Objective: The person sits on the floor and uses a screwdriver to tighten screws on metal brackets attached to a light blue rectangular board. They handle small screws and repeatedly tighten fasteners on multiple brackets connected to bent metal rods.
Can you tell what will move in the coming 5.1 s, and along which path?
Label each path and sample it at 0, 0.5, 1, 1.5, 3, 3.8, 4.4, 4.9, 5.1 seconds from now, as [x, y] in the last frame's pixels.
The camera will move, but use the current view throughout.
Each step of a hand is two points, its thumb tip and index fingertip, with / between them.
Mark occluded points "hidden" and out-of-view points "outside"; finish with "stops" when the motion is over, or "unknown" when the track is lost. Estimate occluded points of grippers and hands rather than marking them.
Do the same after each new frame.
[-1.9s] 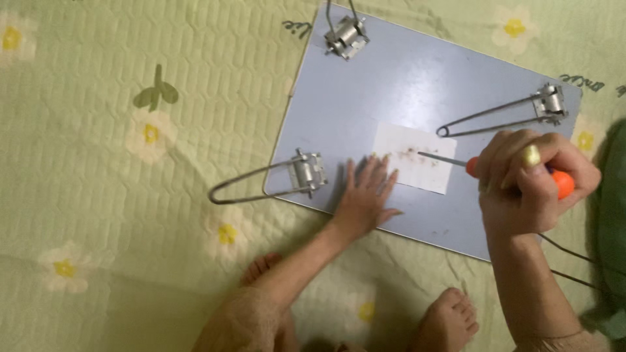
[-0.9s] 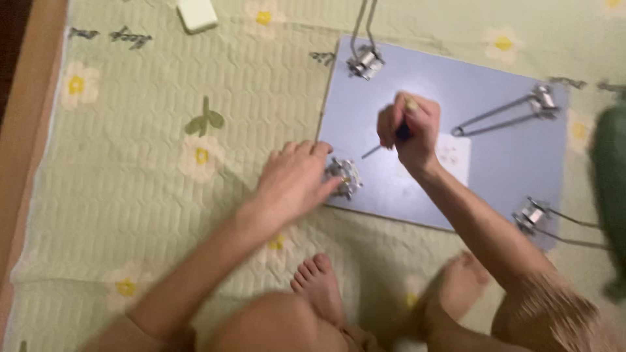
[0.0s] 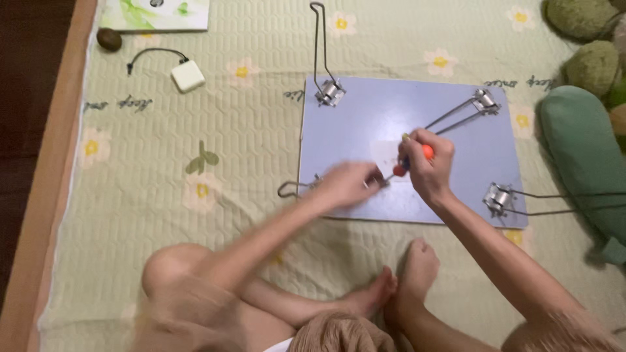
orange and blue screwdriver: [402, 168] [371, 171] [364, 178] [364, 182] [367, 179] [356, 173] [352, 158] [346, 154] [345, 156]
left hand: [385, 188]/[378, 184] [363, 201]/[379, 202] [359, 207]/[371, 202] [357, 204]/[368, 200] [338, 160]/[339, 152] [342, 161]/[342, 152] [342, 156]/[339, 147] [338, 155]/[343, 149] [340, 161]/[343, 151]
right hand: [408, 142]/[405, 157] [390, 149]/[384, 164] [378, 158]/[374, 171] [372, 166]/[370, 179] [375, 158]/[373, 172] [351, 162]/[360, 162] [350, 160]/[360, 150] [346, 151]/[352, 146] [346, 155]/[354, 152]

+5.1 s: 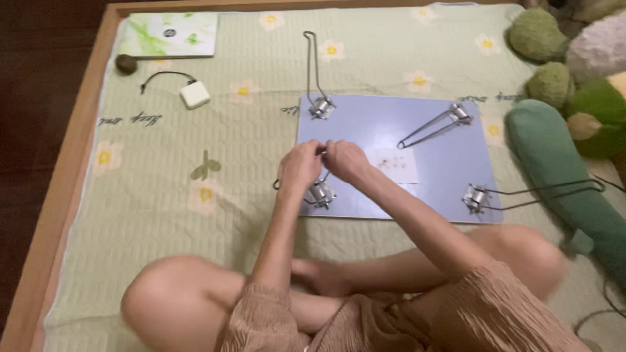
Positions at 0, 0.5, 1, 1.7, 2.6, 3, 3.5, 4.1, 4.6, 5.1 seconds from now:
orange and blue screwdriver: [325, 154] [337, 166] [341, 167] [338, 175] [341, 173] [344, 165] [345, 161] stops
left hand: [320, 154]/[322, 147] [329, 170]/[331, 162] [333, 168]/[337, 158] [341, 184]/[337, 176] [343, 175]/[335, 172] [347, 175]/[344, 173] [348, 165]/[346, 159] [353, 164]/[346, 156] [349, 164]/[344, 145] [358, 171]/[348, 154]
right hand: [327, 154]/[333, 152] [335, 165]/[347, 156] [339, 168]/[356, 176] [342, 176]/[340, 176] [334, 167]/[340, 161] [338, 163]/[357, 157] [355, 164]/[352, 155] [353, 160]/[353, 153] [343, 160]/[351, 149] [339, 160]/[359, 155]

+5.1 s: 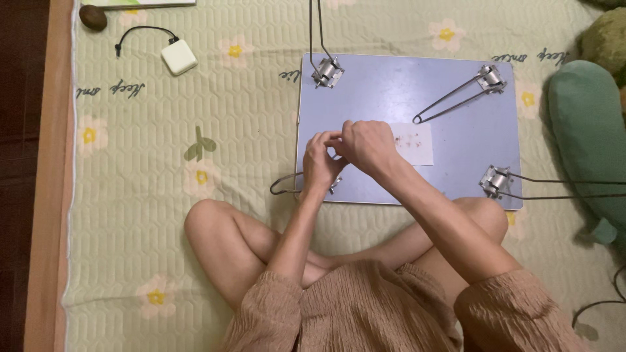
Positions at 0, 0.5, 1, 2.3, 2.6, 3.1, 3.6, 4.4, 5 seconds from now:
orange and blue screwdriver: [339, 146] [344, 149] [351, 158] [419, 174] [424, 175] [433, 173] [387, 168] [368, 182] [344, 162]
small dark screw: hidden hidden hidden [371, 148] [374, 146] [379, 145] [386, 143] stops
left hand: [349, 156]/[340, 137] [346, 152]/[339, 150] [355, 193]/[350, 180] [364, 145]/[369, 147] [368, 147]/[370, 151] [372, 148]/[368, 145] [364, 180]/[385, 181] [365, 180]/[377, 181] [342, 173]/[337, 158]
right hand: [330, 143]/[352, 138] [336, 145]/[363, 146] [351, 152]/[368, 152] [445, 186]/[447, 181] [450, 188]/[451, 184] [457, 187]/[459, 183] [408, 174]/[415, 162] [376, 183]/[380, 167] [337, 159]/[345, 153]

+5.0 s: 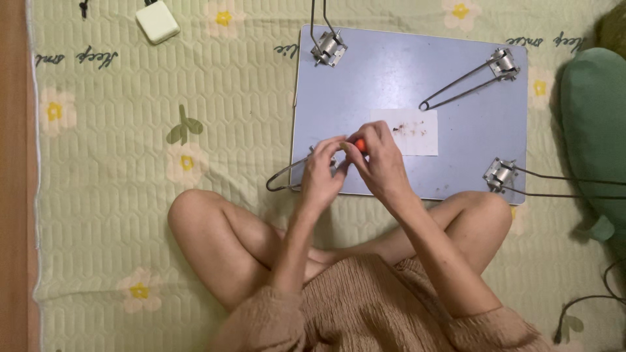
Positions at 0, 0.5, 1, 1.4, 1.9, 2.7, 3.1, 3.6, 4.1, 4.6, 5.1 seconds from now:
left hand: [349, 161]/[344, 145] [356, 154]/[355, 147] [350, 160]/[346, 151] [362, 156]/[349, 159] [365, 161]/[358, 152] [356, 158]/[354, 149] [361, 153]/[353, 151] [354, 150]/[345, 144] [356, 158]/[359, 139] [361, 162]/[354, 149] [356, 157]/[349, 145]
right hand: [346, 146]/[354, 140] [347, 142]/[369, 153] [352, 159]/[346, 150] [348, 146]/[374, 159] [362, 161]/[370, 148] [357, 153]/[361, 145] [351, 141]/[373, 150] [351, 149]/[360, 140] [355, 148]/[371, 145] [353, 143]/[377, 151] [351, 150]/[373, 144]

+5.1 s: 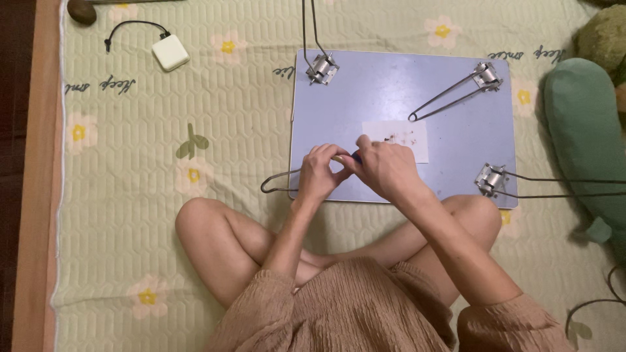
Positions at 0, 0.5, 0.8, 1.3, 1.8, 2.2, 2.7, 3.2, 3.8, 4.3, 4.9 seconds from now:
orange and blue screwdriver: [349, 162] [360, 166] [379, 160] [406, 166] [418, 162] [411, 160] [422, 155] [424, 153] [438, 156] [435, 156] [432, 159]
bent metal rod folding leg: [282, 182] [282, 182] [282, 182] [282, 182] [282, 182] [282, 182] [282, 182] [282, 182] [281, 182] [278, 182] [361, 147]
left hand: [352, 166]/[344, 156] [333, 191]/[337, 184] [340, 183]/[342, 181] [329, 174]/[326, 167] [332, 180]/[325, 169] [335, 172]/[326, 165] [385, 149]/[379, 144] [353, 178]/[340, 157] [311, 193]/[297, 162] [309, 187]/[302, 170] [340, 177]/[324, 159]
right hand: [345, 160]/[366, 153] [368, 167]/[373, 151] [394, 161]/[402, 145] [428, 172]/[438, 162] [446, 170]/[446, 166] [441, 166]/[439, 164] [446, 171]/[439, 169] [450, 169]/[441, 167] [461, 171]/[451, 173] [464, 173]/[457, 174] [460, 176]/[458, 176]

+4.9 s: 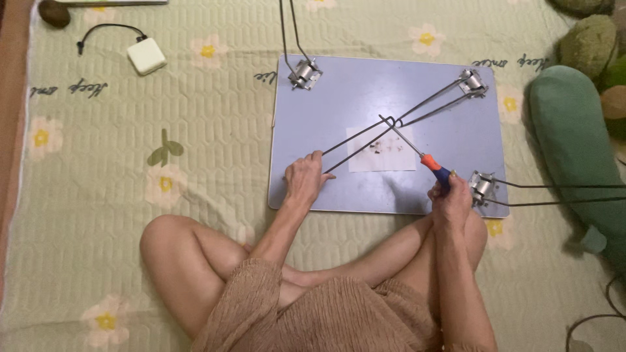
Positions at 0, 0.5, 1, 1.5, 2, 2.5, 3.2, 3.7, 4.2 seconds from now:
orange and blue screwdriver: [426, 159] [436, 159] [430, 155] [325, 157] [312, 161] [308, 164] [278, 161] [284, 156] [288, 160]
bent metal rod folding leg: [356, 145] [351, 150] [348, 151] [282, 146] stops
left hand: [333, 177]/[318, 159] [331, 178]/[317, 161] [334, 178]/[318, 156] [311, 160]/[321, 161] [304, 163]/[313, 156] [303, 165]/[310, 158] [289, 176]/[275, 162] [291, 161]/[278, 158] [295, 164]/[287, 152]
right hand: [455, 176]/[453, 176] [459, 177]/[459, 176] [454, 171]/[454, 172] [329, 144]/[335, 133] [316, 157]/[320, 145] [310, 161]/[315, 148] [277, 158]/[284, 143] [267, 153]/[293, 147] [279, 167]/[276, 152]

